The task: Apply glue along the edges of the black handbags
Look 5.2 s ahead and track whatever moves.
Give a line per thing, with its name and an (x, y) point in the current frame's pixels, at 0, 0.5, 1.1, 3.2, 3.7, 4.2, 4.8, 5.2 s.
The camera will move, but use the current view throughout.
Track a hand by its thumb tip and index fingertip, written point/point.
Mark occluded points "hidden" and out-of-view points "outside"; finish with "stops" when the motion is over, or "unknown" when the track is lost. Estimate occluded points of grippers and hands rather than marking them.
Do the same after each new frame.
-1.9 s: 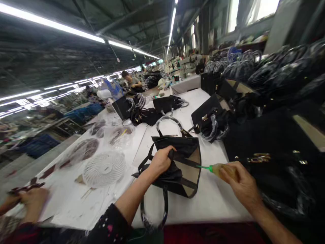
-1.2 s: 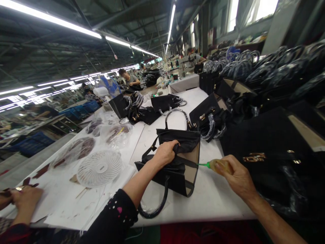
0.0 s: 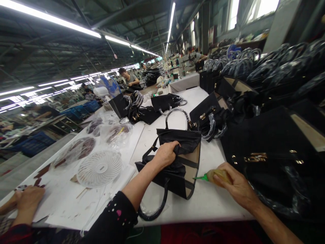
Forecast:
glue bottle with green nozzle: (218, 177) (219, 181) (218, 188) hidden hidden hidden (219, 199) (217, 198)
right hand: (215, 173)/(218, 176) (216, 179)/(217, 179) (218, 188)/(216, 186) unknown

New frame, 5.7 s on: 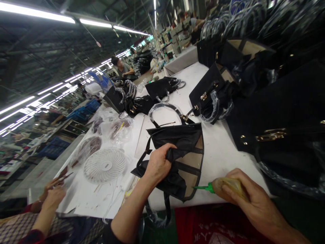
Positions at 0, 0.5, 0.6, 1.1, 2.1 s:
black handbag with tan interior: (175, 163) (173, 173) (172, 173) (172, 175) (172, 176)
glue bottle with green nozzle: (226, 188) (226, 192) (226, 199) (227, 197) (229, 214)
left hand: (170, 155)/(177, 151) (167, 167)/(171, 162) (166, 167)/(170, 163) (162, 169)/(165, 161) (162, 169)/(164, 162)
right hand: (227, 184)/(228, 189) (226, 190)/(227, 194) (225, 192)/(226, 197) (227, 195)/(226, 200) (230, 213)/(227, 214)

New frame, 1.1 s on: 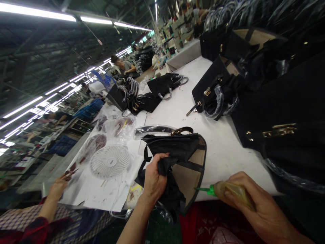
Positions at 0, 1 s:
glue bottle with green nozzle: (231, 193) (233, 210)
right hand: (231, 192)/(230, 197) (234, 209)/(230, 210)

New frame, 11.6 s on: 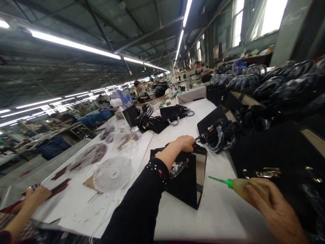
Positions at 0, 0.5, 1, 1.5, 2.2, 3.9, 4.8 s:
black handbag with tan interior: (183, 176) (179, 195) stops
glue bottle with green nozzle: (249, 190) (237, 183) (220, 171) (220, 174) (217, 170) (220, 179) (221, 187)
left hand: (192, 152)/(194, 149) (188, 163)/(187, 162) stops
right hand: (250, 186)/(250, 183) (238, 181)/(238, 178) (219, 169)/(222, 172) (215, 170)/(221, 174) (215, 169)/(216, 170) (217, 176)/(221, 180) (217, 180)/(221, 185)

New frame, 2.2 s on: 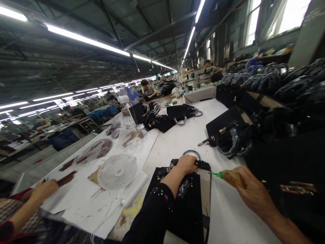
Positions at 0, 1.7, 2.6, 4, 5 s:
glue bottle with green nozzle: (233, 178) (235, 189) (237, 198) (245, 213) (245, 218)
right hand: (230, 177)/(231, 178) (233, 185)/(236, 189) (232, 189)/(236, 195) (245, 217)/(244, 213) (242, 221)/(241, 217)

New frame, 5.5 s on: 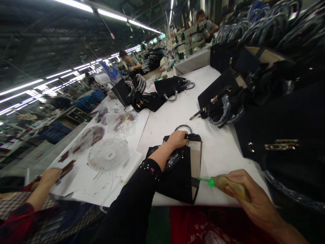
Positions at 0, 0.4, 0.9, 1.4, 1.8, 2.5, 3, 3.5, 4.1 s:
black handbag with tan interior: (178, 169) (178, 169) (177, 169) (178, 170) (178, 171) (177, 170) (175, 168) (173, 169) (172, 187)
glue bottle with green nozzle: (229, 185) (229, 184) (231, 190) (227, 187) (227, 186) (229, 199) (229, 196) (230, 179) (232, 179)
left hand: (188, 140)/(187, 138) (188, 140)/(187, 138) (188, 140)/(187, 138) (188, 140)/(187, 139) (188, 140)/(187, 139) (188, 140)/(186, 139) (185, 135)/(183, 135) (176, 152)/(173, 154) (166, 176)/(167, 178)
right hand: (229, 186)/(227, 182) (229, 188)/(228, 184) (230, 188)/(229, 187) (226, 180)/(230, 188) (227, 183)/(230, 191) (228, 191)/(230, 197) (229, 191)/(229, 196) (228, 178)/(227, 176) (230, 180)/(230, 181)

